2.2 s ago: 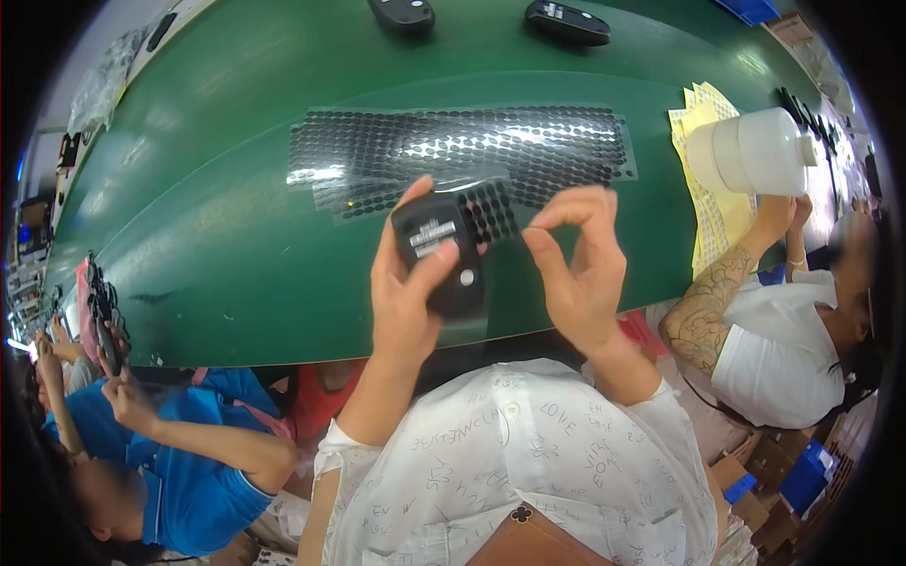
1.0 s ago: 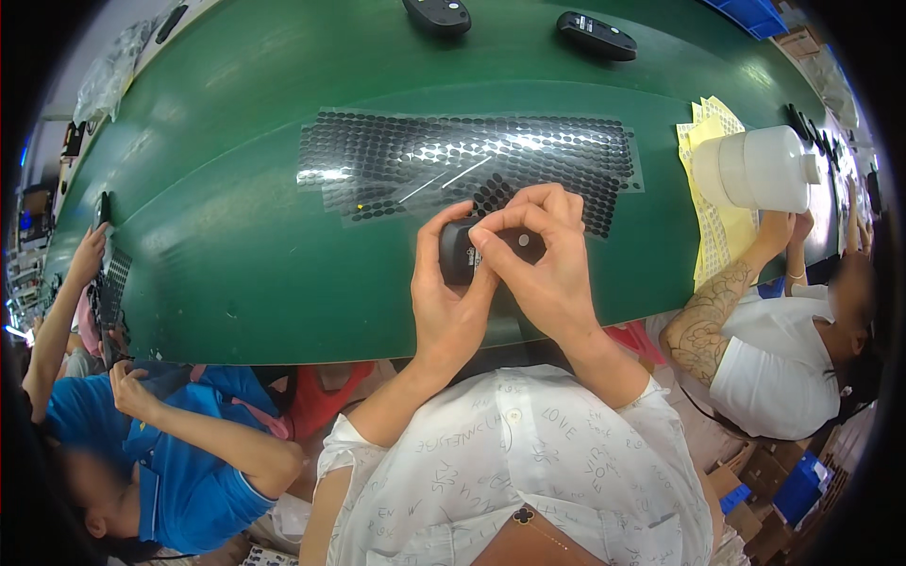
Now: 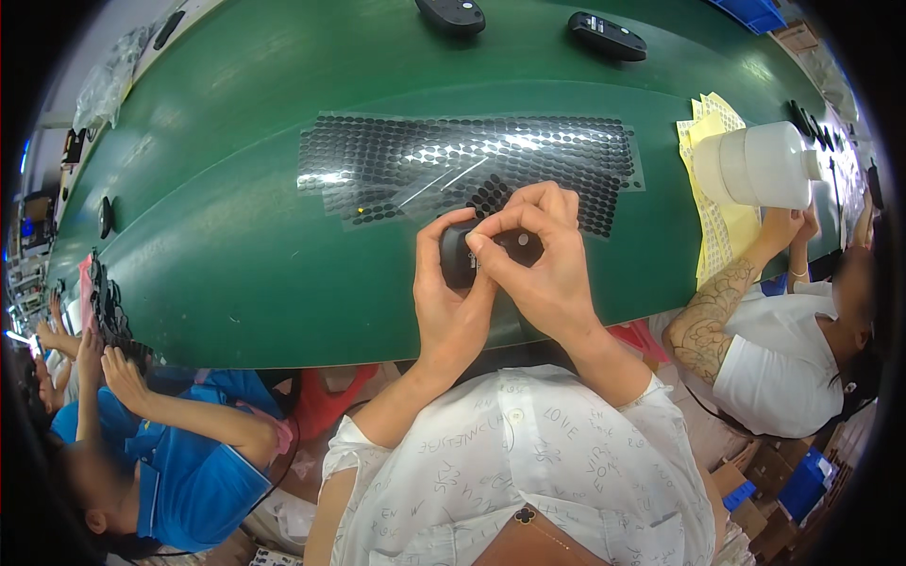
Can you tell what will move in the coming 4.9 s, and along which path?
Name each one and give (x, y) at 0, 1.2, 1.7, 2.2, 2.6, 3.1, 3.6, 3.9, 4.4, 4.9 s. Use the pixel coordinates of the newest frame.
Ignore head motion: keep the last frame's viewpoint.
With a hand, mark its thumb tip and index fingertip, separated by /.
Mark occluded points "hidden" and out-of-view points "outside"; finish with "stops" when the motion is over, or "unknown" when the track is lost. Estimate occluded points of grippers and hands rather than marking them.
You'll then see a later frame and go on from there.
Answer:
black computer mouse: (490, 252) (481, 252) (476, 251) (351, 244) (387, 255) (499, 287) (500, 305) (500, 303) (472, 257) (484, 272)
small clear sheet of black oval pads: (490, 197) (482, 198) (491, 197) (502, 198) (520, 215) (516, 237) (512, 257) (512, 257) (510, 269) (521, 282)
left hand: (497, 252)/(468, 214) (493, 253)/(464, 215) (488, 259)/(462, 212) (316, 253)/(321, 215) (392, 271)/(390, 211) (512, 310)/(513, 240) (507, 327)/(520, 264) (507, 326)/(518, 260) (487, 251)/(476, 216) (501, 266)/(499, 230)
right hand: (474, 244)/(483, 233) (469, 234)/(482, 229) (494, 212)/(503, 190) (549, 185)/(525, 156) (559, 210)/(550, 171) (544, 220)/(542, 198) (528, 256)/(529, 241) (531, 256)/(530, 240) (511, 232)/(518, 223) (507, 237)/(511, 227)

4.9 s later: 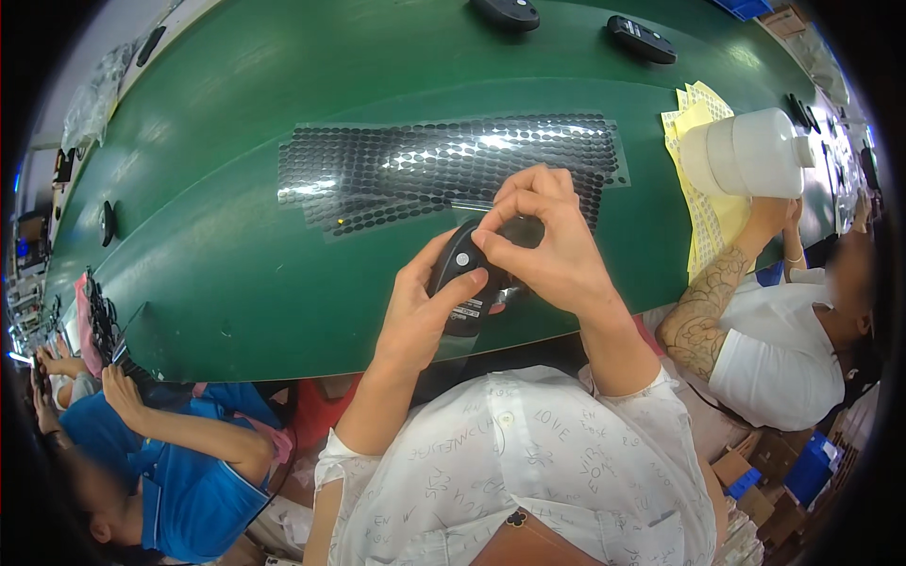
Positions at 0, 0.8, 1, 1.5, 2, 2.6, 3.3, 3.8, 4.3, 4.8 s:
black computer mouse: (466, 277) (466, 279) (467, 278) (462, 275) (462, 286) (475, 318) (451, 258) (462, 264) (468, 258) (468, 255)
small clear sheet of black oval pads: (504, 286) (504, 288) (505, 287) (503, 284) (491, 245) (478, 264) (492, 217) (471, 223) (464, 210) (470, 202)
left hand: (483, 272)/(480, 233) (487, 272)/(479, 231) (486, 271)/(474, 231) (481, 266)/(472, 228) (479, 297)/(469, 236) (480, 331)/(496, 277) (460, 256)/(447, 207) (474, 262)/(451, 226) (476, 257)/(448, 225) (480, 250)/(444, 220)
right hand: (488, 241)/(491, 230) (487, 243)/(493, 236) (486, 235)/(493, 228) (478, 227)/(477, 216) (493, 220)/(489, 213) (495, 261)/(497, 255) (512, 238)/(524, 228) (477, 231)/(484, 223) (451, 256)/(460, 250) (445, 258)/(458, 252)

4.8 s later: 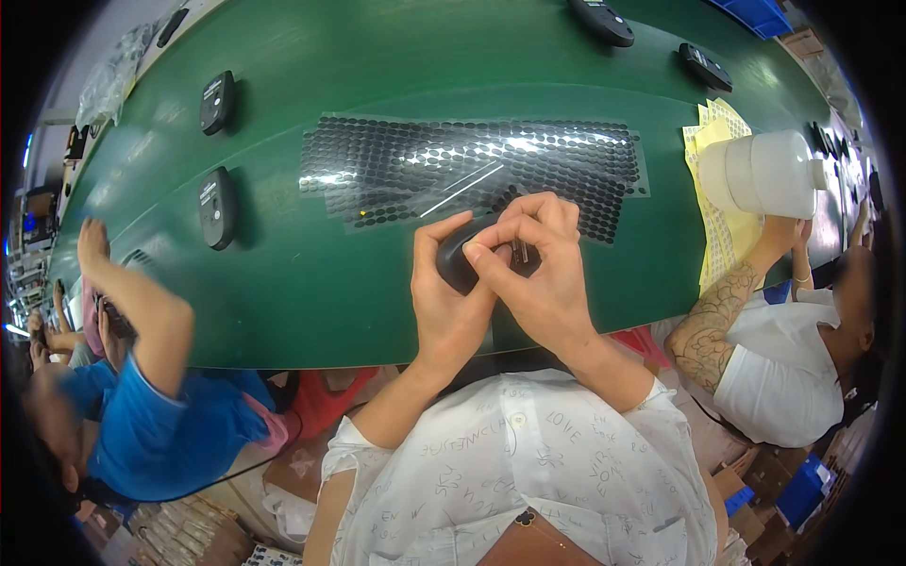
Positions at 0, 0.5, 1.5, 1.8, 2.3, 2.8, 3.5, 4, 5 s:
black computer mouse: (488, 255) (488, 250) (482, 253) (397, 158) (479, 39) stops
black computer mouse: (217, 208) (217, 208) (217, 208) (217, 208) (217, 208) (357, 251) (483, 328) (484, 334) (460, 253)
small clear sheet of black oval pads: (494, 202) (495, 197) (495, 205) (549, 215) (520, 244) (519, 252) (470, 268) (471, 275) (493, 253)
left hand: (502, 251)/(467, 218) (500, 247)/(464, 217) (486, 248)/(464, 210) (417, 143)/(391, 123) (230, 130)/(189, 147) (375, 275)/(368, 221) (494, 360)/(491, 289) (489, 363)/(498, 297) (476, 256)/(453, 215)
right hand: (468, 257)/(481, 251) (467, 256)/(481, 252) (523, 201)/(517, 188) (573, 195)/(567, 178) (546, 222)/(539, 207) (551, 237)/(554, 207) (520, 267)/(519, 242) (526, 277)/(537, 270) (537, 245)/(542, 236)

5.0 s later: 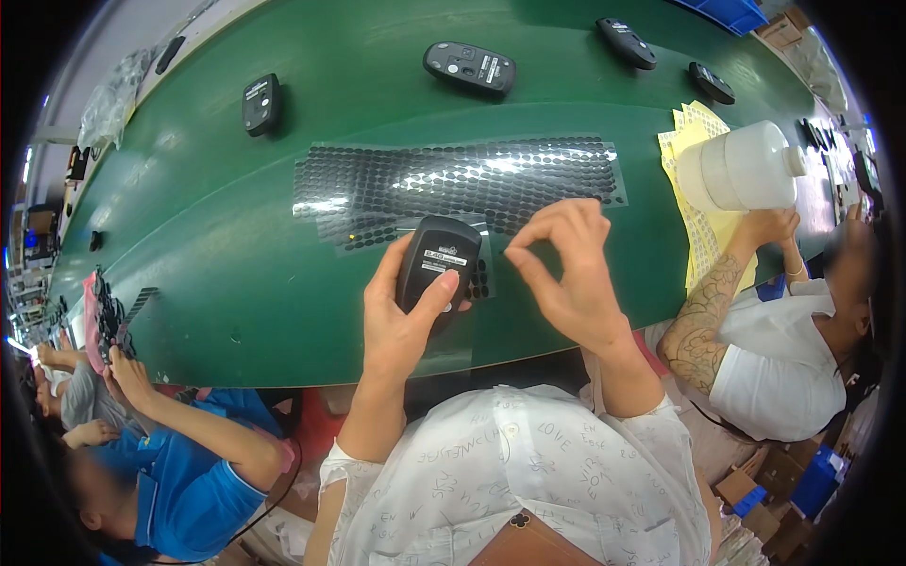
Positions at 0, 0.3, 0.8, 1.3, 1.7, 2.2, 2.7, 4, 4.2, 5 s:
black computer mouse: (439, 269) (456, 279) (459, 277) (458, 273) (462, 272) (467, 277) (462, 278) (459, 326) (455, 321) (448, 260)
small clear sheet of black oval pads: (474, 269) (488, 282) (489, 289) (489, 285) (495, 287) (497, 297) (495, 299) (479, 280) (478, 278) (470, 212)
left hand: (457, 272)/(436, 235) (474, 288)/(453, 253) (481, 281)/(452, 232) (482, 280)/(451, 229) (475, 277)/(450, 234) (479, 282)/(457, 239) (475, 282)/(457, 243) (473, 347)/(480, 287) (470, 345)/(472, 283) (436, 252)/(417, 210)
right hand: (516, 259)/(519, 249) (488, 251)/(495, 241) (471, 253)/(479, 245) (467, 253)/(478, 248) (468, 236)/(473, 228) (467, 244)/(475, 236) (464, 248)/(476, 243) (508, 271)/(503, 264) (506, 274)/(505, 272) (468, 272)/(479, 261)

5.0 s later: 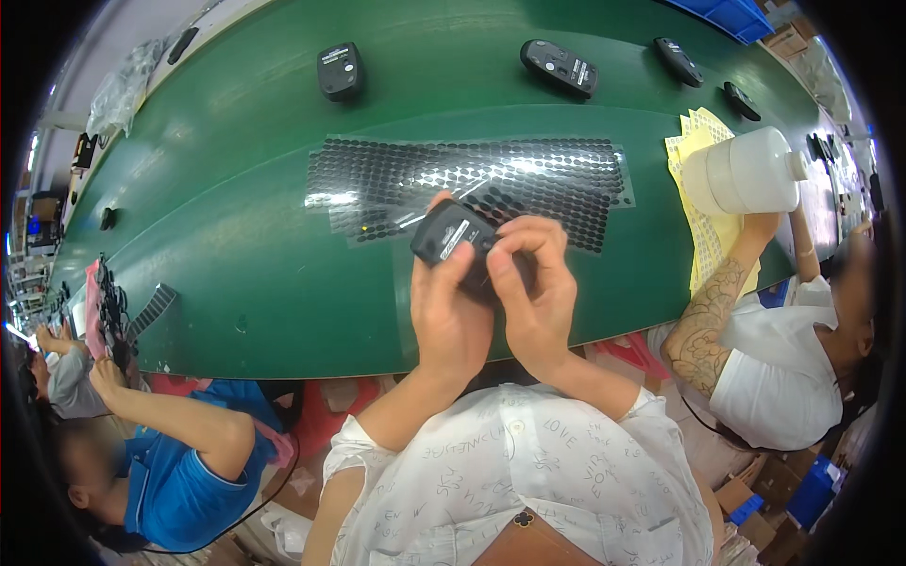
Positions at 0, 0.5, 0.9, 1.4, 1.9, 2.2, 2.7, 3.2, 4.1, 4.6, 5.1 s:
black computer mouse: (464, 249) (481, 260) (482, 261) (483, 263) (473, 259) (477, 286) (408, 254) (418, 277) (478, 317) (475, 319) (457, 265)
small clear sheet of black oval pads: (484, 205) (483, 217) (484, 218) (485, 219) (495, 222) (489, 241) (490, 231) (478, 242) (478, 265) (477, 269) (493, 258)
left hand: (451, 243)/(432, 202) (495, 269)/(468, 220) unknown
right hand: (481, 264)/(492, 253) (473, 255)/(484, 245) (477, 254)/(487, 244) (474, 250)/(488, 244) (477, 230)/(481, 224) (510, 223)/(499, 210) (525, 218)/(517, 193) (511, 231)/(500, 209) (525, 262)/(529, 251) (523, 269)/(529, 257) (510, 235)/(517, 229)

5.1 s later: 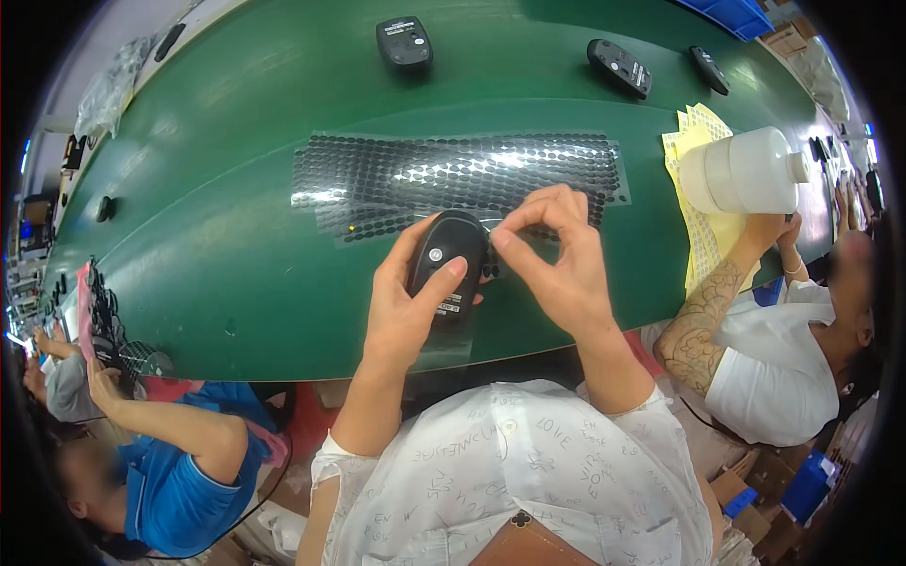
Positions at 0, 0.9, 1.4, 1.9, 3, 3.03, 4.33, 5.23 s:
black computer mouse: (447, 266) (457, 262) (462, 264) (466, 269) (479, 306) (478, 306) (490, 254) (489, 246)
small clear sheet of black oval pads: (486, 259) (483, 274) (494, 279) (496, 282) (472, 262) (472, 263) (487, 214) (480, 207)
left hand: (469, 263)/(455, 225) (482, 269)/(463, 218) (481, 261)/(465, 220) (485, 266)/(469, 221) (492, 324)/(505, 267) (492, 322)/(506, 267) (489, 256)/(468, 219) (496, 249)/(464, 213)
right hand: (503, 235)/(510, 229) (477, 240)/(488, 232) (479, 222)/(476, 211) (475, 229)/(474, 220) (518, 256)/(518, 244) (518, 255)/(519, 245) (498, 234)/(504, 227) (474, 245)/(483, 239)

